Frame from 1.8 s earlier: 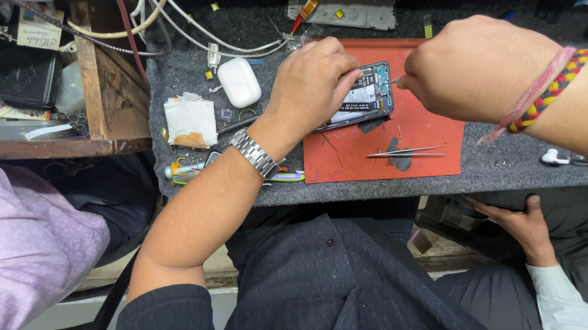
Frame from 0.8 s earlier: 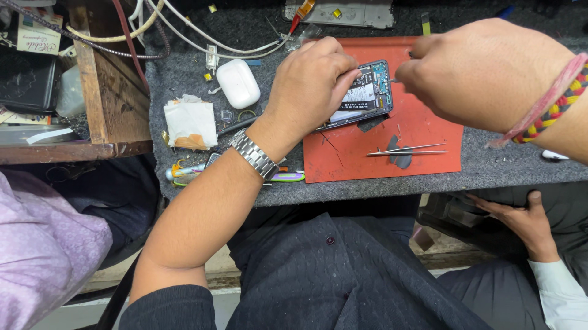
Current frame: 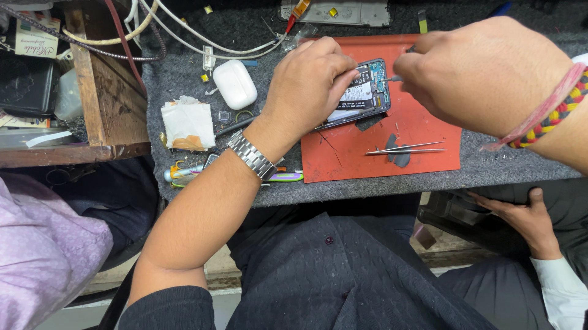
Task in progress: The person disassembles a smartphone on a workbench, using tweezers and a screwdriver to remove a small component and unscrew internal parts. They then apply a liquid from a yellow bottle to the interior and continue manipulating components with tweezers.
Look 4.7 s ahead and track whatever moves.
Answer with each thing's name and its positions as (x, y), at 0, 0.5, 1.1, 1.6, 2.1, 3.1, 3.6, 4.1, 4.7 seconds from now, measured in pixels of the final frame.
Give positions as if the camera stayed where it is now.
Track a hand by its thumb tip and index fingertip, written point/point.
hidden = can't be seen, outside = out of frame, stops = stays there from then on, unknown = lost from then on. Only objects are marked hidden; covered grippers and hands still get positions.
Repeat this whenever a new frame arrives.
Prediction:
opened smartphone: (350, 94) (350, 96) (351, 95) (350, 96) (351, 97) (351, 96) (342, 114) (340, 109) (349, 97)
silver precision screwdriver: (398, 78) (398, 78) (400, 76) (400, 78) (398, 79) (411, 56) hidden hidden (415, 73)
left hand: (356, 74)/(350, 71) (357, 77)/(353, 71) (360, 81)/(356, 76) (359, 82)/(356, 76) (360, 82)/(355, 77) (371, 78)/(368, 67) (383, 102)/(381, 86) (373, 89)/(373, 76) (365, 69)/(359, 66)
right hand: (409, 93)/(415, 71) (413, 89)/(418, 74) (422, 83)/(421, 71) (417, 82)/(424, 75) (409, 80)/(413, 71) (386, 70)/(377, 62) unknown

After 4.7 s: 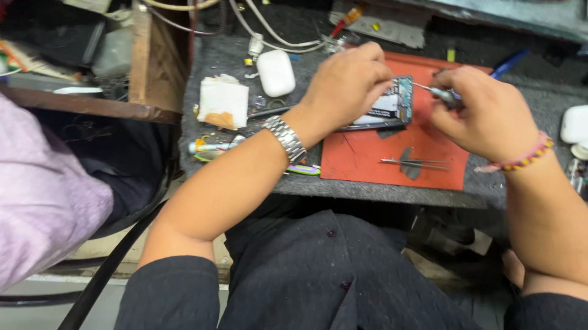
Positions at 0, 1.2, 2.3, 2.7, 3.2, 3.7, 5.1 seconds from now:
silver precision screwdriver: (441, 93) (395, 89) (407, 81) outside (458, 32) (413, 58) (411, 80)
left hand: (399, 81)/(393, 78) (398, 79)/(392, 72) (399, 82)/(396, 76) (418, 71)/(410, 63) (419, 27)/(422, 34) (402, 22)/(417, 54) (389, 60)/(390, 58)
right hand: (439, 106)/(440, 88) (407, 100)/(413, 89) (407, 95)/(416, 74) outside (431, 30)/(439, 15) (398, 51)/(404, 42) (412, 89)/(408, 73)

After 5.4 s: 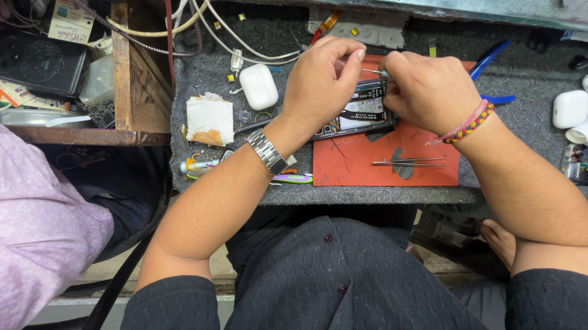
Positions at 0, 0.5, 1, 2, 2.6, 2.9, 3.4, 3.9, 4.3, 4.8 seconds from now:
silver precision screwdriver: (383, 73) hidden hidden (429, 102) (427, 95) (427, 97) (432, 100) (425, 103) (428, 96) (424, 95)
clear plastic film scrap: hidden hidden hidden hidden (315, 54) (315, 54) (315, 54) (348, 71) (343, 60) (343, 60)
left hand: (361, 54)/(361, 52) (362, 56)/(363, 56) (370, 93)/(375, 81) (371, 99)/(373, 83) (370, 99)/(373, 83) (371, 99)/(373, 83) (367, 94)/(371, 78) (355, 68)/(357, 55) (324, 119)/(329, 114) (326, 118)/(329, 108)
right hand: (390, 88)/(389, 73) (448, 7)/outside unknown

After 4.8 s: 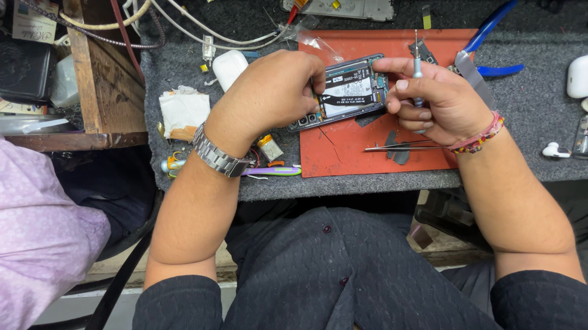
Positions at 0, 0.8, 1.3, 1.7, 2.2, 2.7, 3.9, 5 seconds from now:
opened smartphone: (340, 92) (341, 91) (342, 90) (342, 90) (343, 91) (349, 89) (370, 88) (372, 79)
silver precision screwdriver: (417, 70) (408, 78) (418, 72) (417, 67) (432, 59) (430, 71) hidden (395, 138)
metal tweezers: (401, 147) (401, 147) (401, 147) (401, 147) (401, 147) (401, 147) (391, 147) (519, 19)
left hand: (311, 102)/(314, 92) (336, 95)/(347, 70) (337, 94)/(346, 67) (337, 94)/(346, 67) (336, 93)/(342, 65) (352, 128)/(358, 52) (366, 128)/(387, 44) (368, 118)/(385, 31)
right hand: (405, 86)/(381, 69) (396, 92)/(377, 73) (401, 88)/(379, 61) (405, 85)/(381, 62) (417, 73)/(402, 51) (401, 79)/(405, 61) (403, 136)/(406, 119) (487, 29)/outside

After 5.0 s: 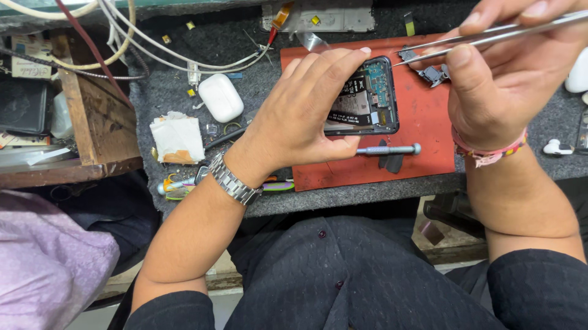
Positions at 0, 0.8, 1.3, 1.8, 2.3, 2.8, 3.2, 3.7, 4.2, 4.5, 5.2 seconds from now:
opened smartphone: (351, 99) (340, 82) (332, 78) (348, 84) (338, 84) (341, 97) (341, 103) (333, 112) (331, 121) (333, 122) (330, 127)
metal tweezers: (492, 35) (441, 59) (378, 105) (394, 120) stops
clear plastic film scrap: (312, 41) hidden hidden hidden (309, 52) (305, 52) (271, 49) (229, 46) stops
left hand: (352, 135)/(357, 56) (345, 121)/(343, 40) (340, 118)/(334, 22) (359, 119)/(339, 38) (314, 46)/(294, 17) (298, 53)/(309, 43) (251, 43)/(269, 43) (317, 49)/(330, 31) (330, 59)/(366, 105) (331, 65)/(365, 108) (335, 72)/(360, 113)
right hand: (461, 45)/(521, 7) (434, 57)/(432, 57) (383, 108)/(380, 83) (402, 63)/(366, 60) (394, 61)/(370, 52) (397, 63)/(369, 57) (399, 67)/(370, 62) (391, 74)/(361, 69) (375, 82)/(368, 66) (373, 85)/(371, 62) (364, 88)/(361, 64)

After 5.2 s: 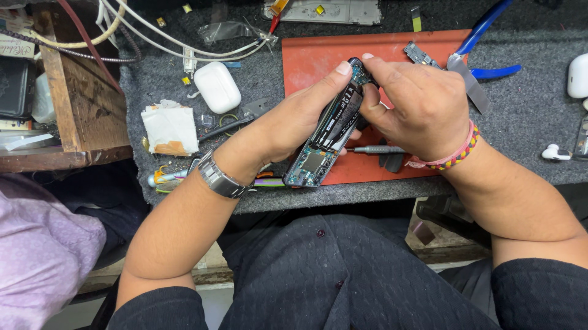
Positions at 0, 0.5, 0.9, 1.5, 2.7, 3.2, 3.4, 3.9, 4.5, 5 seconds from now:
opened smartphone: (331, 124) (331, 117) (331, 116) (334, 116) (306, 90) (297, 87) (305, 90) (329, 109) (336, 123) (339, 125)
metal tweezers: (398, 119) (398, 119) (398, 119) (398, 119) (398, 119) (398, 119) (398, 119) (421, 120) (451, 121) (435, 124)
thin flex cable strip: hidden hidden hidden (360, 113) (326, 167) (342, 114) (350, 120) hidden hidden hidden
left hand: (339, 66)/(362, 110) (335, 58)/(366, 107) (338, 59)/(367, 107) (350, 112)/(369, 98) (303, 53)/(340, 48) (291, 48)/(333, 43) (299, 59)/(338, 50) (320, 95)/(370, 87) (327, 111)/(381, 104) (330, 116)/(379, 108)
right hand: (368, 84)/(367, 59) (366, 86)/(372, 59) (364, 94)/(363, 84) (372, 95)/(376, 102) (352, 166)/(345, 159) (374, 113)/(370, 99) (383, 114)/(387, 98) (417, 74)/(425, 59) (401, 110)/(433, 92) (385, 114)/(405, 106)

